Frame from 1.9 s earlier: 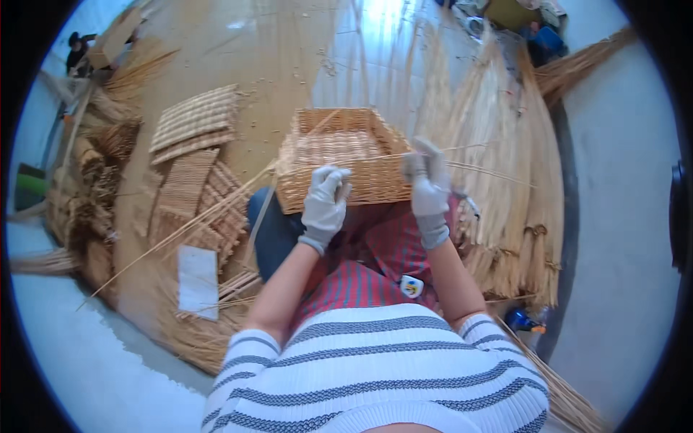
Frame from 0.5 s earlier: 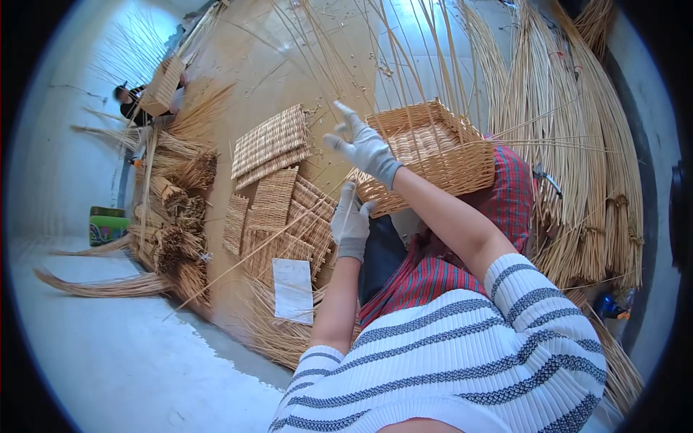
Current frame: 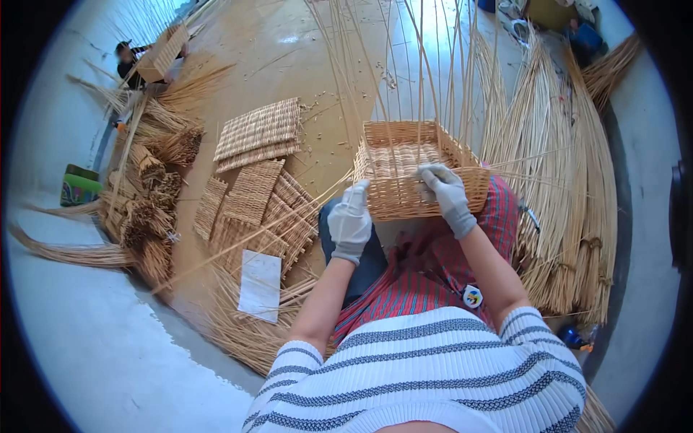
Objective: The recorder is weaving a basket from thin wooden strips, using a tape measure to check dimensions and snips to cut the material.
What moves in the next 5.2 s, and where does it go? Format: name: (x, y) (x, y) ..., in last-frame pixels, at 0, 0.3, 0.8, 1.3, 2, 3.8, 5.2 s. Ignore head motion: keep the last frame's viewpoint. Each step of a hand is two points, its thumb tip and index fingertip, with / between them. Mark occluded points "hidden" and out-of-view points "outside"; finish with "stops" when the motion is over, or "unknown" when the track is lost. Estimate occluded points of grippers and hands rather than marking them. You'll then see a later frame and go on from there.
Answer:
rectangular wicker basket: (417, 173) (418, 169) (410, 173) (414, 172) (411, 174) (399, 171) (415, 170)
left hand: (365, 192)/(357, 179) (382, 173)/(379, 178) (410, 192)/(422, 165) (460, 187)/(470, 163) (348, 197)/(345, 193) (421, 188)/(421, 173) (343, 184)/(341, 182)
right hand: (424, 169)/(417, 169) (389, 130)/(385, 107) (437, 124)/(442, 92) (506, 150)/(529, 126) (356, 233)/(349, 223) (427, 124)/(425, 100) (341, 140)/(366, 100)

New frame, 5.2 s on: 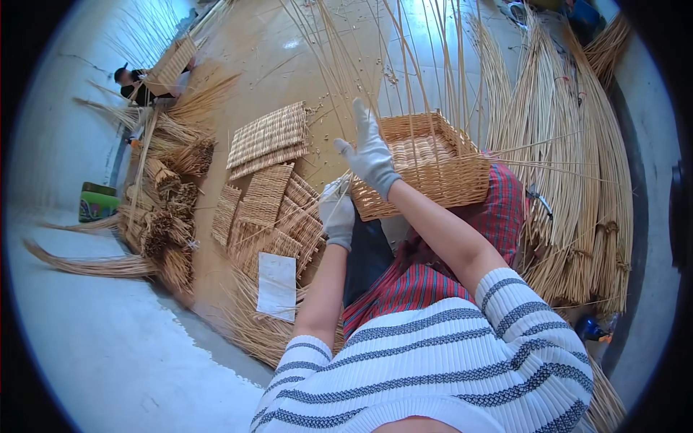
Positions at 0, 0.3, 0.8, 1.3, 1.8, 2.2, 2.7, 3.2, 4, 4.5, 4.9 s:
rectangular wicker basket: (420, 165) (422, 164) (421, 164) (423, 166) (412, 165) (415, 163) (415, 163) (415, 163) (411, 166) (418, 165) (403, 167)
left hand: (350, 183)/(349, 180) (363, 188)/(348, 183) (367, 187)/(353, 181) (402, 202)/(382, 165) (436, 190)/(431, 156) (368, 187)/(360, 188) (344, 189)/(351, 172) (355, 183)/(362, 175) (367, 168)/(362, 174) (408, 160)/(393, 140) (441, 173)/(439, 141)
right hand: (344, 140)/(364, 99) (335, 130)/(343, 103) (398, 153)/(386, 149) (384, 124)/(382, 96) (451, 137)/(443, 106) (417, 218)/(397, 203) (326, 208)/(327, 197) (364, 225)/(354, 216) (423, 162)/(420, 151) (414, 129)/(416, 96) (465, 143)/(464, 125)

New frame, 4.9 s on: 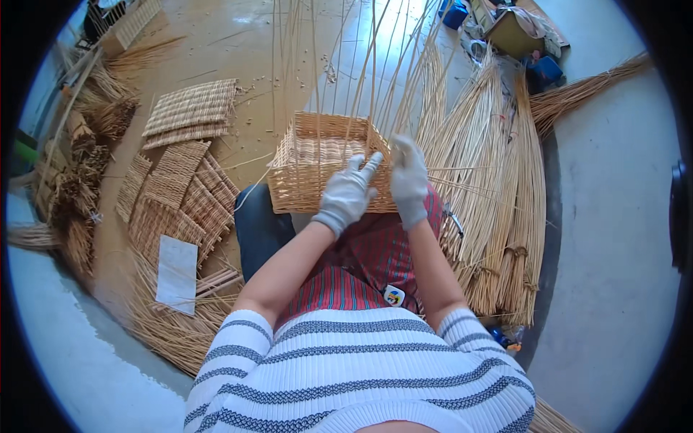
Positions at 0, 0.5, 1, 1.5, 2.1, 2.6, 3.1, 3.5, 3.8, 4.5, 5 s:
rectangular wicker basket: (330, 166) (345, 166) (341, 164) (341, 167) (332, 166) (350, 164) (342, 166) (342, 166) (339, 167) (342, 171) (344, 153)
left hand: (366, 179)/(373, 148) (307, 176)/(301, 170) (302, 174)/(287, 166) (316, 162)/(287, 167) (360, 193)/(358, 162) (298, 176)/(285, 160) (293, 167)/(286, 160) (298, 162)/(295, 155) (329, 179)/(334, 159) (352, 182)/(354, 146) (365, 164)/(373, 134)
right hand: (397, 154)/(401, 138) (339, 210)/(332, 195) (299, 200)/(294, 189) (332, 116)/(350, 85) (367, 130)/(374, 107) (264, 204)/(257, 192) (331, 161)/(329, 159) (347, 137)/(366, 104) (375, 148)/(376, 121) (394, 311)/(388, 294) (394, 301)/(404, 275)

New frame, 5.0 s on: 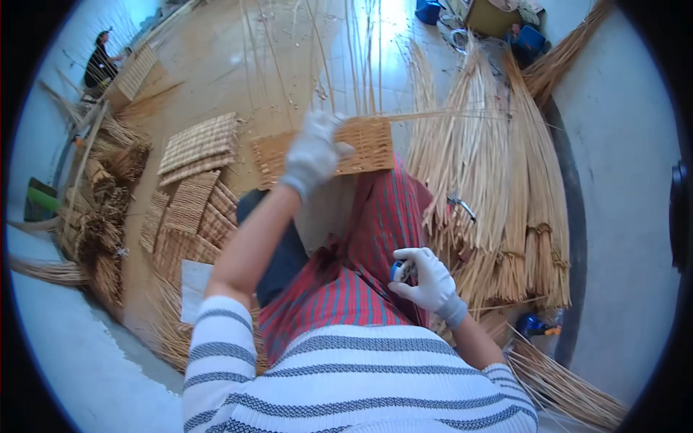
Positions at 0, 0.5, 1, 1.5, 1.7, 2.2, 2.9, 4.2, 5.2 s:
rectangular wicker basket: (325, 149) (322, 152) (322, 152) (322, 152) (322, 152) (322, 152) (322, 152) (322, 152) (321, 169)
small blue and white tape measure: (402, 271) (377, 253) (358, 194) (366, 202) (368, 203) (328, 205) (332, 210) (294, 234) hidden
red-handled snips: (459, 210) (459, 210) (451, 207) (452, 211) (453, 213) (473, 241) (431, 254) (413, 207) (353, 136)
left hand: (343, 154)/(344, 125) (390, 266)/(390, 241) (350, 171)/(363, 178) (356, 177)/(364, 178) (360, 177)/(368, 179) (319, 179)/(332, 185) (327, 183)/(336, 183) (292, 203)/(300, 212) (334, 163)/(328, 163)
right hand: (394, 286)/(400, 256) (408, 254)/(412, 246) (441, 221)/(457, 201) (443, 222)/(465, 205) (450, 218)/(460, 214) (486, 245)/(490, 239) (408, 269)/(442, 237) (400, 227)/(413, 210) (371, 117)/(364, 117)

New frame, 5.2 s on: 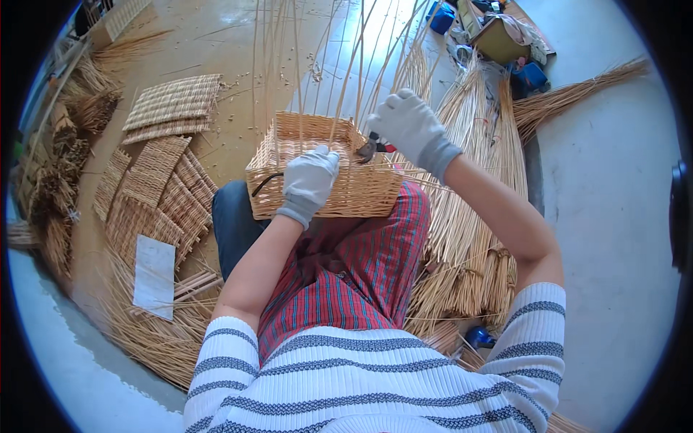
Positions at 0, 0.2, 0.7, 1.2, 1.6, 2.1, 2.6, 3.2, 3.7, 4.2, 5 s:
small blue and white tape measure: hidden hidden hidden hidden hidden hidden hidden hidden (356, 238) (452, 174) (431, 174)
red-handled snips: (374, 147) (372, 155) (393, 141) (389, 155) (390, 154) (419, 156) (449, 196) (442, 216) (437, 226) stops
left hand: (337, 165)/(329, 163) (337, 166)/(331, 161) (359, 182)/(358, 178) (356, 195)/(357, 184) (357, 170)/(353, 166) (382, 170)/(377, 168) (371, 179)/(385, 166) (386, 229)/(399, 214) (360, 219)/(352, 222) (240, 140)/(239, 151) (244, 151)/(238, 163)
right hand: (392, 128)/(384, 126) (400, 139)/(395, 136) (417, 147)/(418, 121) (415, 149)/(410, 138) (413, 137)/(407, 133) (445, 139)/(439, 136) (456, 215)/(451, 192) (428, 221)/(428, 207) (362, 231)/(357, 203) (428, 163)/(436, 162) (416, 172)/(422, 170)

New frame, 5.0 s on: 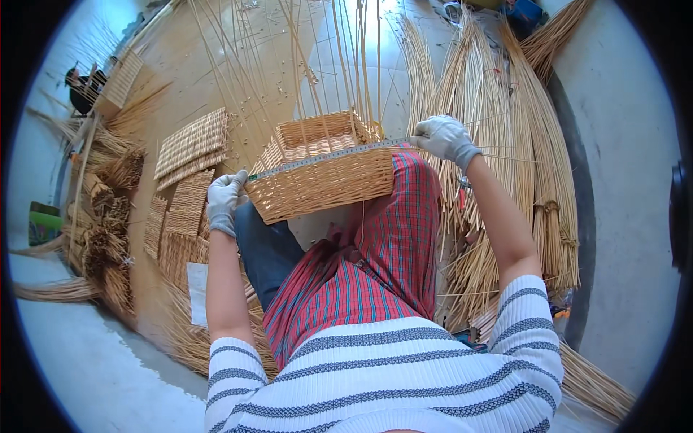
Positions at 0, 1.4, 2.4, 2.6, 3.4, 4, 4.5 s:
rectangular wicker basket: (319, 168) (327, 165) (343, 156) (337, 158) (334, 158) (331, 160) (336, 157)
small blue and white tape measure: (418, 139) (405, 281) stops
left hand: (244, 170)/(243, 181) (395, 171)/(373, 138) (318, 217)/(320, 184) (303, 217)/(298, 183) (262, 208)/(277, 193) (275, 209)/(276, 199) (278, 197)/(278, 179)
right hand: (411, 142)/(420, 138) (411, 233)/(427, 197) (346, 226)/(352, 189) (342, 227)/(342, 197) (270, 242)/(268, 228) (310, 194)/(314, 190) (271, 143)/(261, 113)

